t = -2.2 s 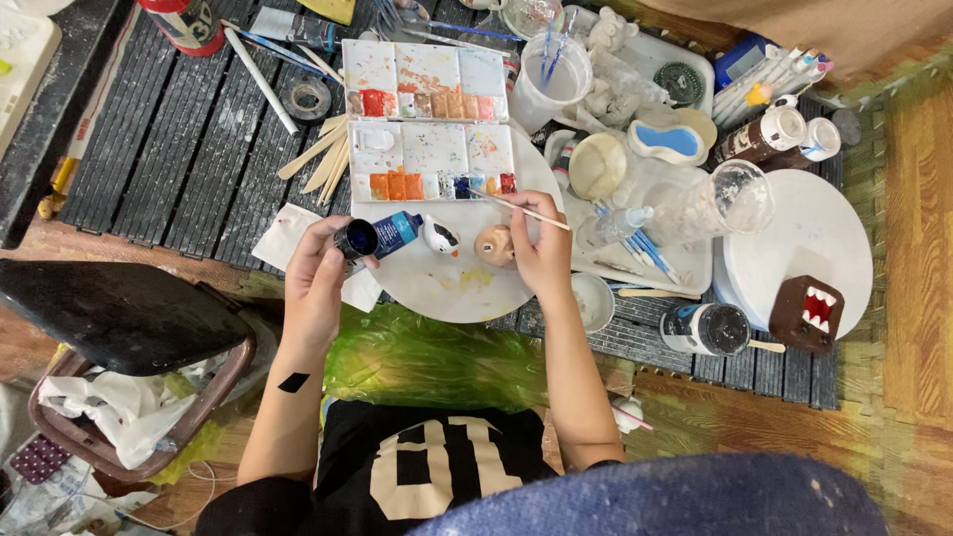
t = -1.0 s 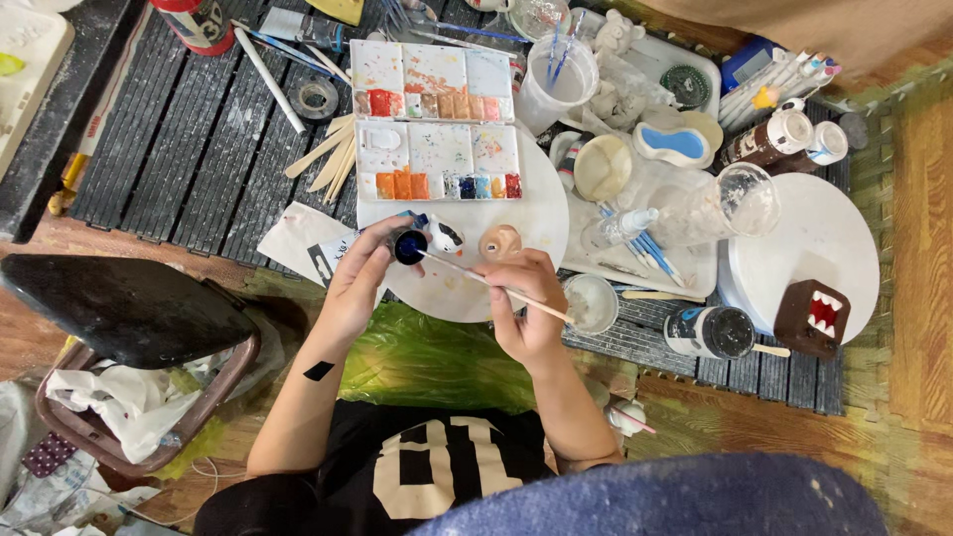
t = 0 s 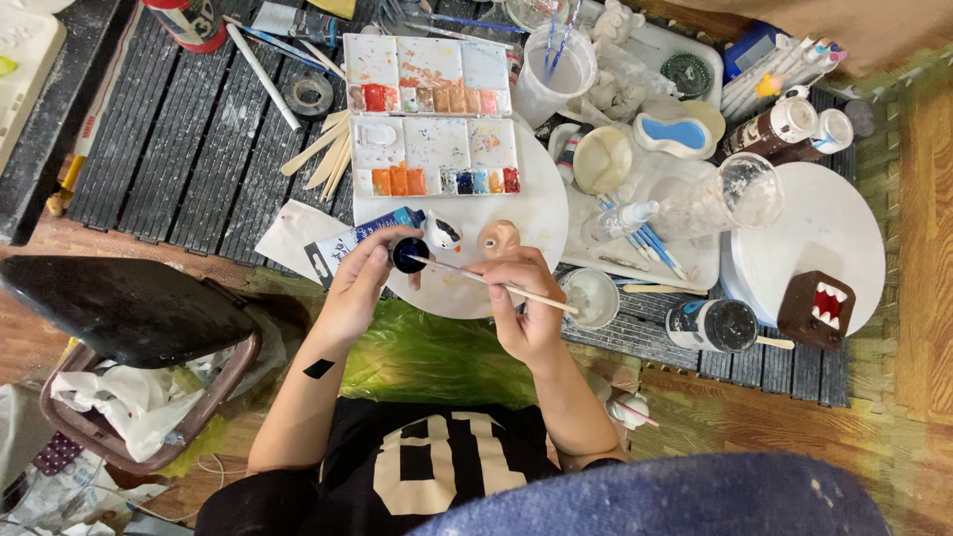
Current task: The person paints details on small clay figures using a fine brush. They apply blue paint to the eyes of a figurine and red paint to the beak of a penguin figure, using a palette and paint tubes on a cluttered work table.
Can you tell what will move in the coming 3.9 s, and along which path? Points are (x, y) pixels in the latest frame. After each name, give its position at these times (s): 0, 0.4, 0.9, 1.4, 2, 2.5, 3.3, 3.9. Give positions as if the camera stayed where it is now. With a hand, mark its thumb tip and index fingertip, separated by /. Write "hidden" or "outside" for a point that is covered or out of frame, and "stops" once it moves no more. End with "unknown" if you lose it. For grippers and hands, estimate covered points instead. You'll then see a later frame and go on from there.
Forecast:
fine wooden paintbrush: (493, 281) (501, 282) (495, 273) (564, 244) (532, 199) (514, 207) (505, 227) (521, 230)
black paint tube cap: (410, 255) (411, 253) (404, 255) (375, 238) (379, 239) (380, 238) (429, 239) (481, 235)
left hand: (384, 248)/(418, 237) (389, 252)/(414, 234) (393, 268)/(399, 230) (367, 255)/(364, 217) (374, 259)/(369, 221) (376, 257)/(370, 220) (435, 259)/(396, 226) (384, 255)/(365, 212)
right hand: (492, 278)/(494, 275) (500, 277)/(501, 274) (494, 271)/(492, 265) (555, 240)/(549, 235) (524, 201)/(522, 191) (513, 211)/(508, 204) (478, 255)/(498, 236) (470, 251)/(507, 225)

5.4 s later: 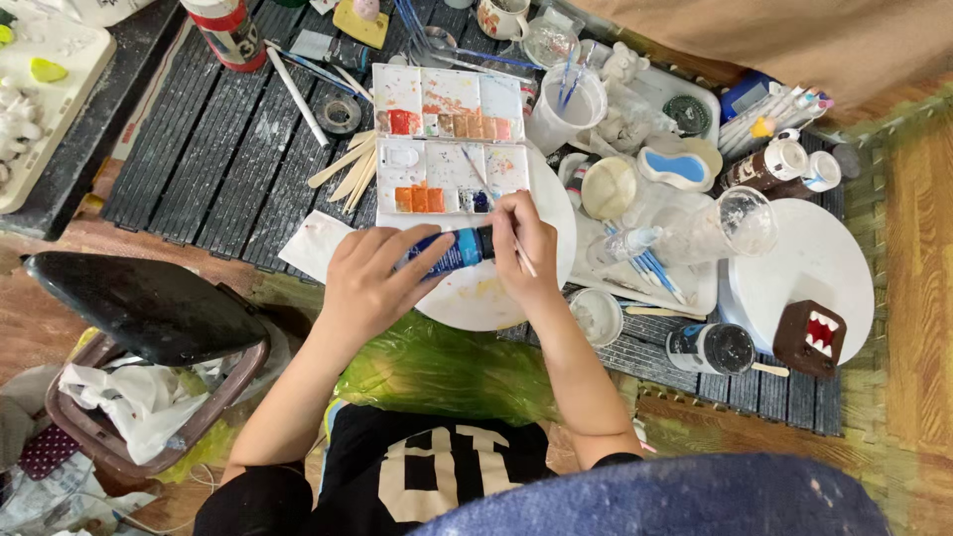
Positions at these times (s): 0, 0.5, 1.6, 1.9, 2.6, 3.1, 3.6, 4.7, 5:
fine wooden paintbrush: (499, 211) (535, 227) (544, 242) (539, 236) (537, 230) (526, 240) (579, 273) (567, 273) (563, 274)
black paint tube cap: (488, 241) (505, 243) (526, 258) (517, 253) (519, 251) (488, 249) (283, 164) stops
blue acrylic paint tube: (435, 255) (450, 256) (471, 268) (465, 258) (467, 254) (432, 255) (268, 189) (267, 205) (267, 205)
left hand: (438, 273)/(441, 235) (456, 275)/(458, 231) (477, 287)/(482, 243) (460, 275)/(478, 241) (461, 266)/(484, 244) (431, 254)/(444, 243) (319, 207)/(286, 182) (463, 271)/(432, 216) (466, 274)/(431, 225)
right hand: (493, 213)/(500, 211) (512, 230)/(529, 225) (526, 235)/(540, 235) (517, 241)/(534, 236) (524, 227)/(536, 225) (507, 231)/(519, 228) (571, 268)/(573, 261) (554, 283)/(554, 277) (551, 278)/(550, 271)

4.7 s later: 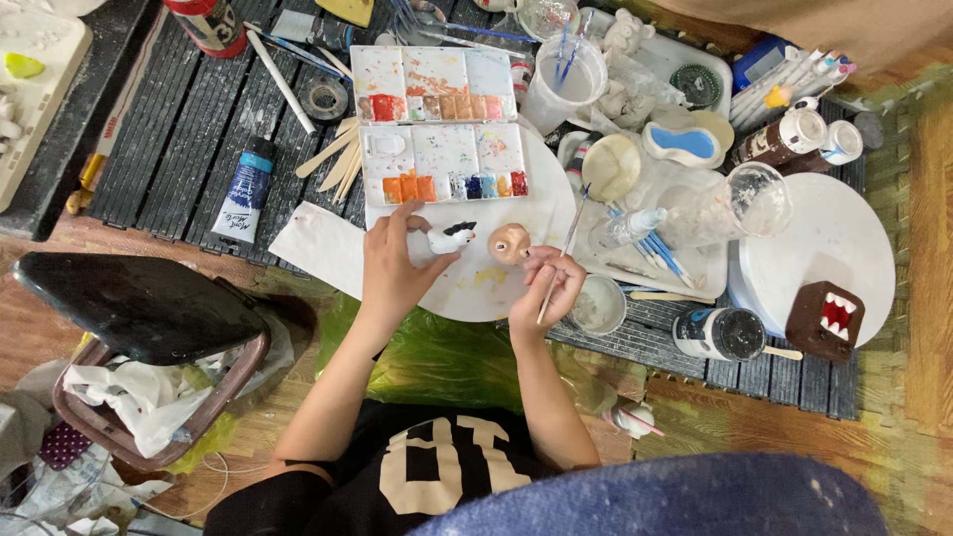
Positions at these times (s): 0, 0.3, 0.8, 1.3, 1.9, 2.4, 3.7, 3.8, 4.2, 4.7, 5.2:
fine wooden paintbrush: (563, 255) (558, 256) (553, 250) (560, 267) (610, 257) (616, 273) (561, 182) stops
white and black clay bird figure: (448, 237) (450, 240) (439, 243) (438, 245) (436, 240) (436, 240) (409, 237) (407, 237) (408, 228) stops
left hand: (455, 257)/(419, 201) (458, 259)/(419, 210) (449, 258)/(413, 221) (453, 265)/(415, 223) (443, 281)/(396, 236) (403, 274)/(380, 249) (405, 259)/(404, 227) (404, 257)/(403, 225) (402, 249)/(395, 225) stops
right hand: (549, 266)/(550, 260) (546, 261)/(545, 253) (547, 260)/(542, 246) (558, 272)/(555, 258) (615, 267)/(612, 253) (626, 268)/(615, 265) (551, 176)/(554, 173) (553, 177)/(556, 175) (550, 176)/(552, 177) (551, 175)/(551, 175) (557, 178)/(552, 176)

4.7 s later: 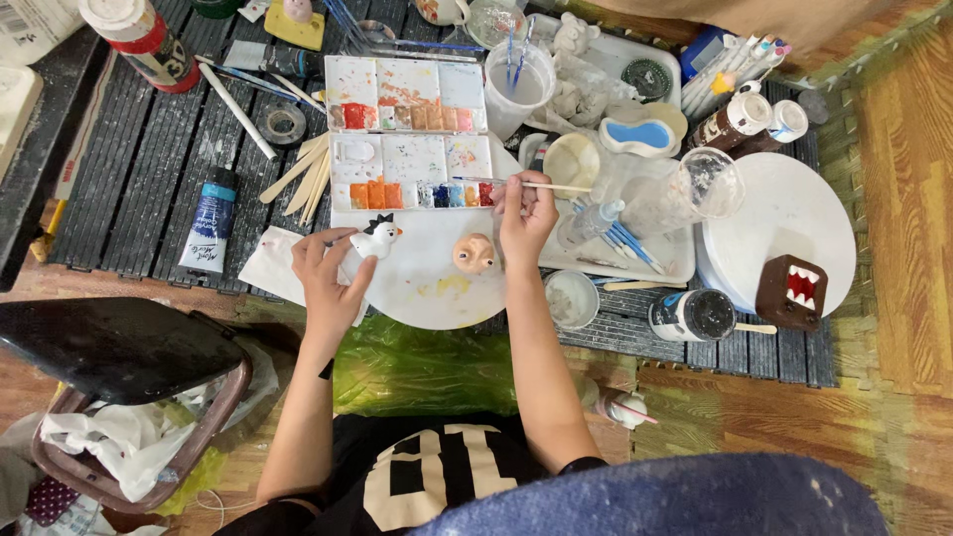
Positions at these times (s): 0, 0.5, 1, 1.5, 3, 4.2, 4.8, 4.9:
fine wooden paintbrush: (524, 185) (525, 186) (516, 188) (520, 186) (530, 173) (486, 175) (461, 183) (494, 124)
red paint jar: (149, 43) (149, 43) (149, 43) (149, 43) (171, 27) (392, 188) (350, 184) (366, 193)
white jar lid with red inside: (116, 10) (116, 10) (116, 10) (116, 10) (165, 8) (450, 179) (414, 160) (425, 173)
left hand: (374, 261)/(361, 240) (375, 262)/(361, 243) (377, 271)/(365, 245) (376, 274)/(364, 243) (230, 65)/(138, 9) (414, 219)/(413, 135) (378, 210)/(392, 187) (397, 235)/(403, 153)
right hand: (513, 179)/(513, 179) (519, 181)/(514, 179) (503, 184)/(497, 184) (509, 182)/(503, 182) (516, 170)/(508, 166) (441, 197)/(482, 169) (410, 210)/(450, 174) (412, 196)/(451, 152)

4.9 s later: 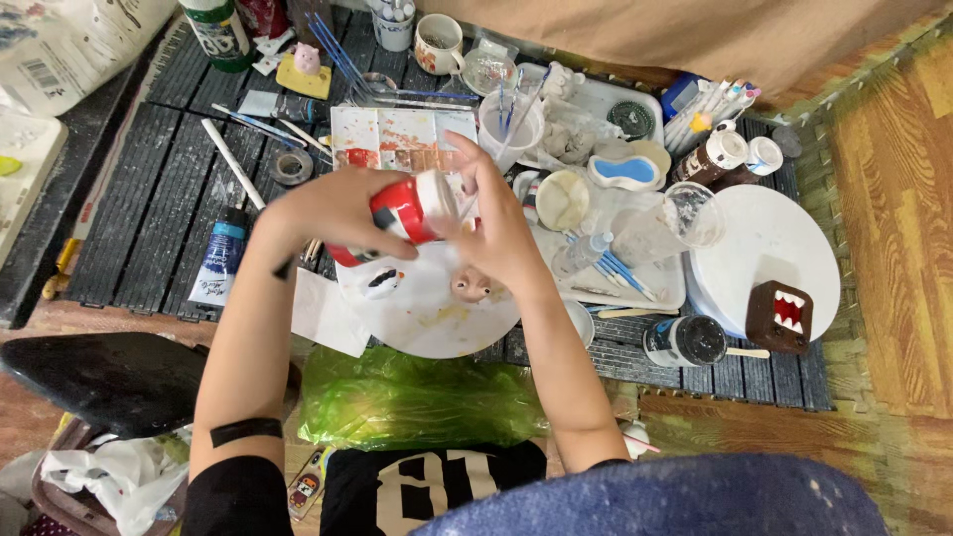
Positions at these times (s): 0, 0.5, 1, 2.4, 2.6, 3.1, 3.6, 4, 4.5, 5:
fine wooden paintbrush: (499, 156) (471, 206) (461, 220) hidden hidden (502, 325) (503, 341) (505, 337) (551, 304) (511, 223)
red paint jar: (384, 220) (364, 248) (362, 258) (282, 295) (310, 301) (347, 305) (349, 304) (351, 311) (327, 309) (316, 309)
white jar lid with red inside: (435, 201) (427, 239) (422, 243) (520, 241) stops
left hand: (408, 259)/(412, 183) (381, 283)/(396, 251) (366, 247)/(411, 245) (324, 310)/(287, 267) (354, 307)/(299, 269) (369, 298)/(344, 275) (377, 305)/(351, 274) (376, 306)/(353, 280) (364, 308)/(322, 276) (350, 309)/(301, 274)
right hand: (423, 222)/(460, 181) (443, 267)/(469, 233) (433, 267)/(450, 253) (513, 276)/(546, 216) (599, 278)/(606, 259) (534, 343)/(532, 331) (534, 345)/(528, 338) (549, 336)/(535, 335) (555, 293)/(554, 293) (527, 227)/(525, 225)

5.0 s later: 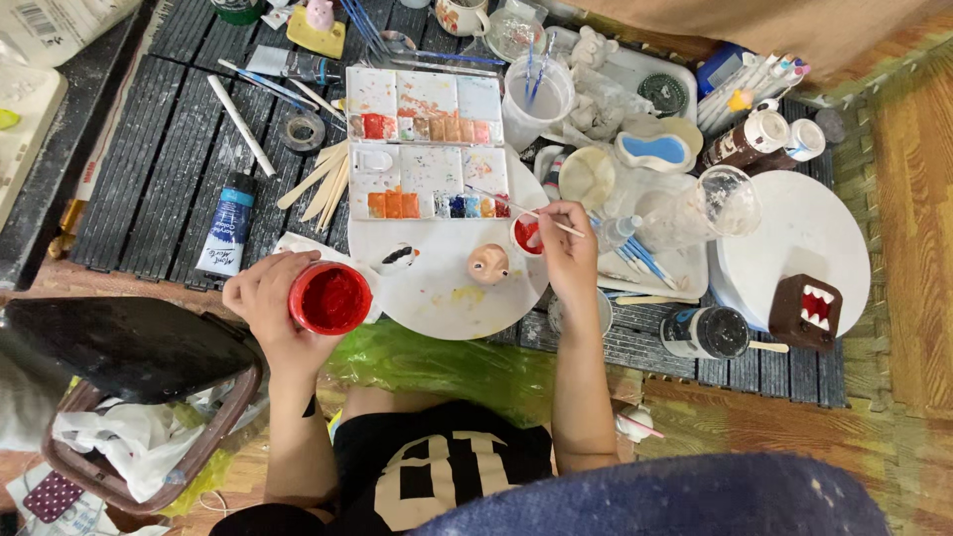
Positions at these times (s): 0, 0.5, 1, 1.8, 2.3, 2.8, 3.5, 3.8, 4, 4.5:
fine wooden paintbrush: (529, 211) (521, 217) (521, 221) (546, 208) (523, 258) (544, 255) (591, 254) (582, 250) (570, 251) (621, 283)
red paint jar: (326, 298) (328, 299) (329, 300) (306, 303) (326, 300) (323, 299) (288, 269) (289, 268) (291, 263) (304, 251)
left hand: (360, 296)/(310, 259) (361, 299)/(312, 262) (363, 302)/(314, 264) (355, 303)/(292, 266) (349, 290)/(312, 261) (358, 295)/(308, 263) (336, 274)/(268, 239) (338, 276)/(276, 240) (338, 273)/(276, 235) (345, 261)/(291, 226)
right hand: (545, 217)/(542, 215) (537, 225)/(535, 219) (531, 230)/(530, 223) (568, 219)/(566, 215) (567, 267)/(558, 262) (580, 266)/(578, 262) (612, 273)/(617, 273) (602, 274)/(605, 270) (590, 275)/(592, 272) (627, 285)/(625, 277)

